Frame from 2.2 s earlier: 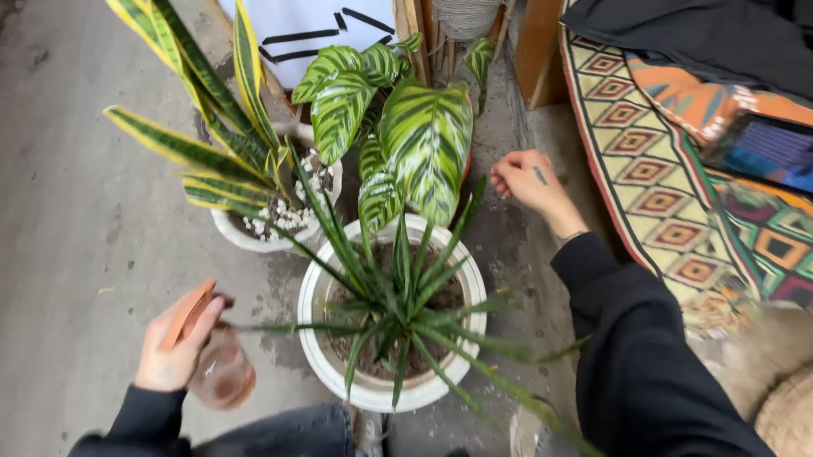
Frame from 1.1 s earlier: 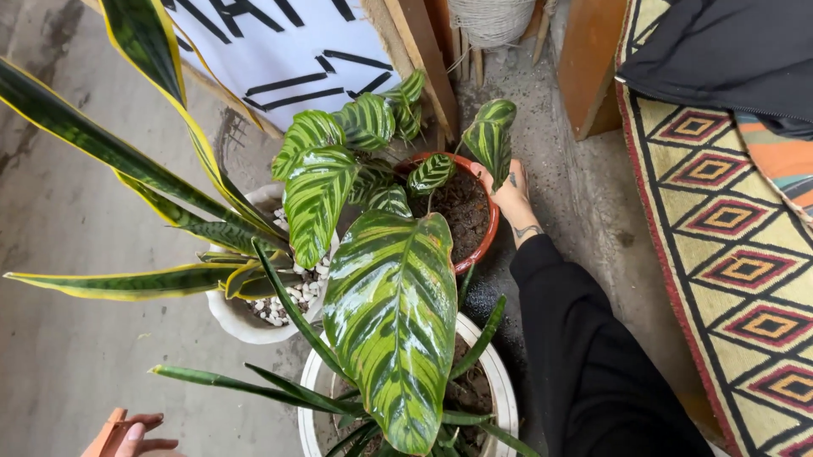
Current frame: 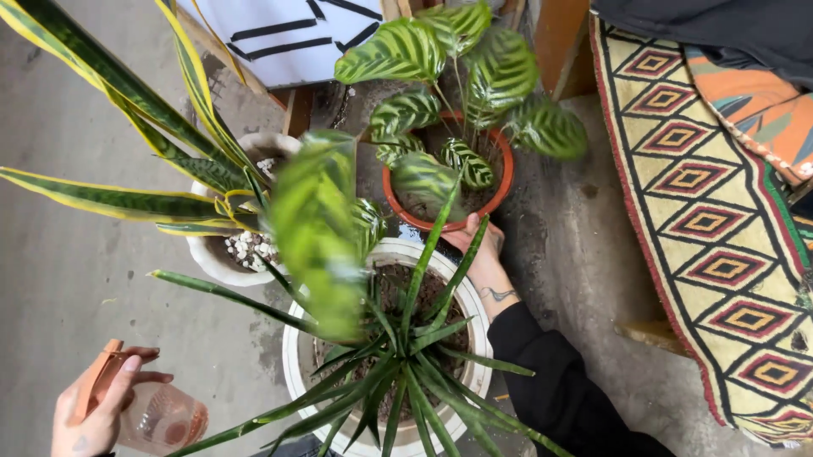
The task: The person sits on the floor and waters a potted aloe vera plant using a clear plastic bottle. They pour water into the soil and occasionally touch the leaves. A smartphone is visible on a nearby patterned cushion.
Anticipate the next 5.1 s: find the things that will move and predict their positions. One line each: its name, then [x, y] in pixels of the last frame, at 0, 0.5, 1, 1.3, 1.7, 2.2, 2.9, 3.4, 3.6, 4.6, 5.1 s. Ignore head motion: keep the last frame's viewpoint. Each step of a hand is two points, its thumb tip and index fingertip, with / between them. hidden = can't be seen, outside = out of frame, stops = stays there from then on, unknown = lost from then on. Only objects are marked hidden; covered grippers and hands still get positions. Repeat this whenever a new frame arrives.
clear pink spray bottle with orange trigger: [150, 409] [143, 415] [149, 431] [155, 451] outside outside [253, 411] [237, 422] [231, 424] outside outside
striped calathea plant in orange pot: [447, 159] [434, 159] [433, 159] [425, 167] stops
left hand: [138, 357]/[147, 363] [134, 366]/[138, 349] [156, 379]/[177, 377] [181, 389]/[186, 395] [201, 409]/[203, 417] [245, 388]/[245, 411] [277, 345]/[264, 352] [265, 353]/[248, 375] [264, 360]/[251, 379] [231, 395]/[223, 417] [229, 393]/[229, 411]
right hand: [467, 211]/[469, 230] [446, 222]/[437, 231] [448, 219]/[439, 229] [491, 257]/[495, 261] [537, 383]/[553, 372] outside outside outside outside outside outside

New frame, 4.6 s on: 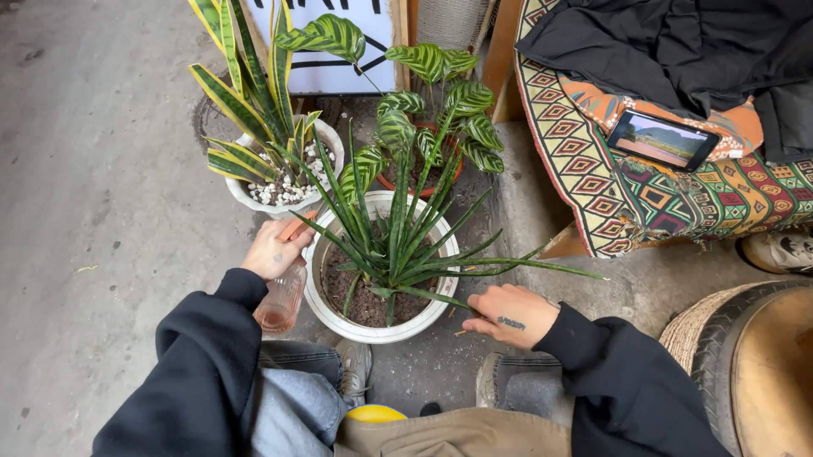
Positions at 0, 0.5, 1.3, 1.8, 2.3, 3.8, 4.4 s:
left hand: [312, 233]/[304, 249] [308, 235]/[304, 250] [314, 237]/[299, 254] [310, 237]/[294, 250] [320, 244]/[303, 253] [314, 247]/[300, 255] [321, 251]/[310, 252]

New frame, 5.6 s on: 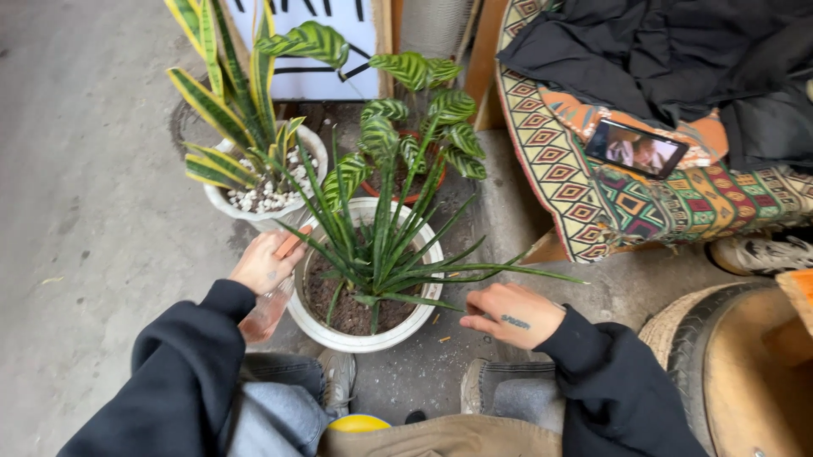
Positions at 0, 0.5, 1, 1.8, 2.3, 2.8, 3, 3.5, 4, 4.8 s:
clear pink spray bottle with orange trigger: [271, 300] [264, 308] [326, 330] [546, 301] [566, 288] [547, 285] [552, 269] [531, 264] [528, 260] [525, 261]
left hand: [304, 254]/[287, 260] [310, 258]/[289, 269] [354, 305]/[355, 284] [444, 365]/[432, 311] [235, 328]/[233, 325] [227, 321]/[241, 333] [224, 322]/[241, 335] [214, 321]/[233, 335] [207, 322]/[227, 334] [200, 323]/[222, 333]
right hand: [461, 322]/[476, 321] [454, 325]/[480, 323] [434, 343]/[433, 340] [561, 269]/[522, 250] [552, 224]/[540, 208] [515, 222]/[512, 208] [518, 204]/[524, 232] [496, 193]/[500, 227] [496, 201]/[521, 225] [482, 215]/[514, 233]

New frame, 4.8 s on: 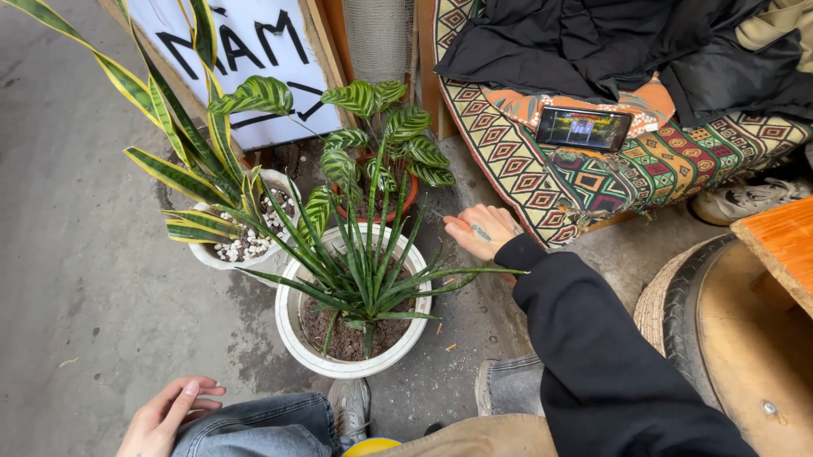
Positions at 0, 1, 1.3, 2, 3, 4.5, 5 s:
clear pink spray bottle with orange trigger: [495, 260] [503, 262] [502, 260] [501, 265] [506, 273] [521, 272] [528, 273]
left hand: [193, 381]/[218, 387] [188, 384]/[210, 389] [187, 383]/[210, 390] [189, 381]/[212, 388] [184, 390]/[206, 393] [159, 407]/[185, 405] [158, 410]/[184, 410]
right hand: [446, 224]/[480, 235] [461, 219]/[489, 236] [459, 221]/[489, 237] [456, 227]/[489, 239] [477, 250]/[491, 239] [495, 228]/[490, 234] [506, 230]/[509, 239]

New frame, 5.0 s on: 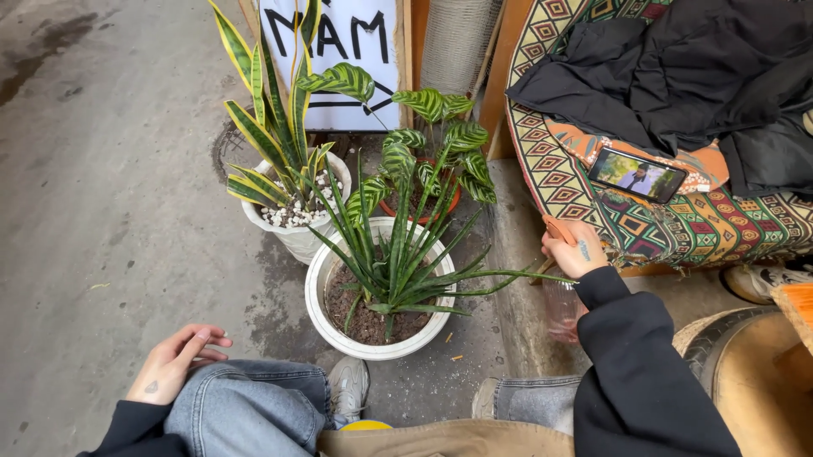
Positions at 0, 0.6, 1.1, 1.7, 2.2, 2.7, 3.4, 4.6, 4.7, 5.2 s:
right hand: [551, 245]/[553, 254] [547, 250]/[560, 255] [537, 242]/[530, 246] [540, 239]/[535, 245] [536, 238]/[536, 244] [535, 240]/[535, 243] [526, 243]/[526, 248] [526, 256]/[525, 260] [534, 258]/[530, 267] [522, 264]/[526, 269]

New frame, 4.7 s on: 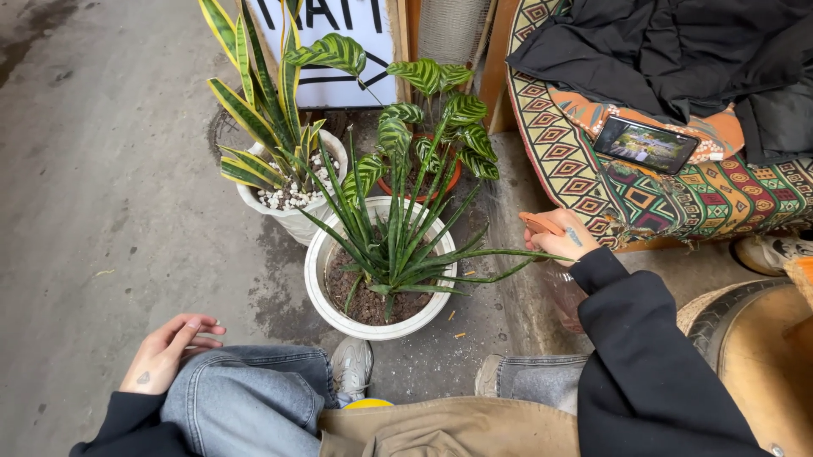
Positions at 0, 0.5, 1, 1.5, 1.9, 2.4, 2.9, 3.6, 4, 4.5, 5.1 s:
clear pink spray bottle with orange trigger: [561, 279] [556, 279] [553, 277] [554, 280] [554, 277] [554, 276] [554, 278] [557, 273] [557, 273] [541, 260] [523, 237]
left hand: [196, 319]/[216, 327] [195, 319]/[216, 328] [193, 321]/[213, 328] [193, 321]/[214, 328] [194, 320]/[215, 328] [193, 321]/[213, 328] [191, 321]/[212, 330] [193, 321]/[212, 328] [222, 325]/[230, 334] [626, 404]/[617, 394] outside
right hand: [534, 237]/[530, 247] [522, 244]/[527, 249] [520, 241]/[531, 250] [512, 240]/[521, 248] [516, 242]/[517, 245] [516, 244]/[522, 244] [516, 242]/[522, 249] [518, 244]/[521, 246] [531, 243]/[538, 240] [523, 237]/[535, 236] [522, 238]/[527, 241]

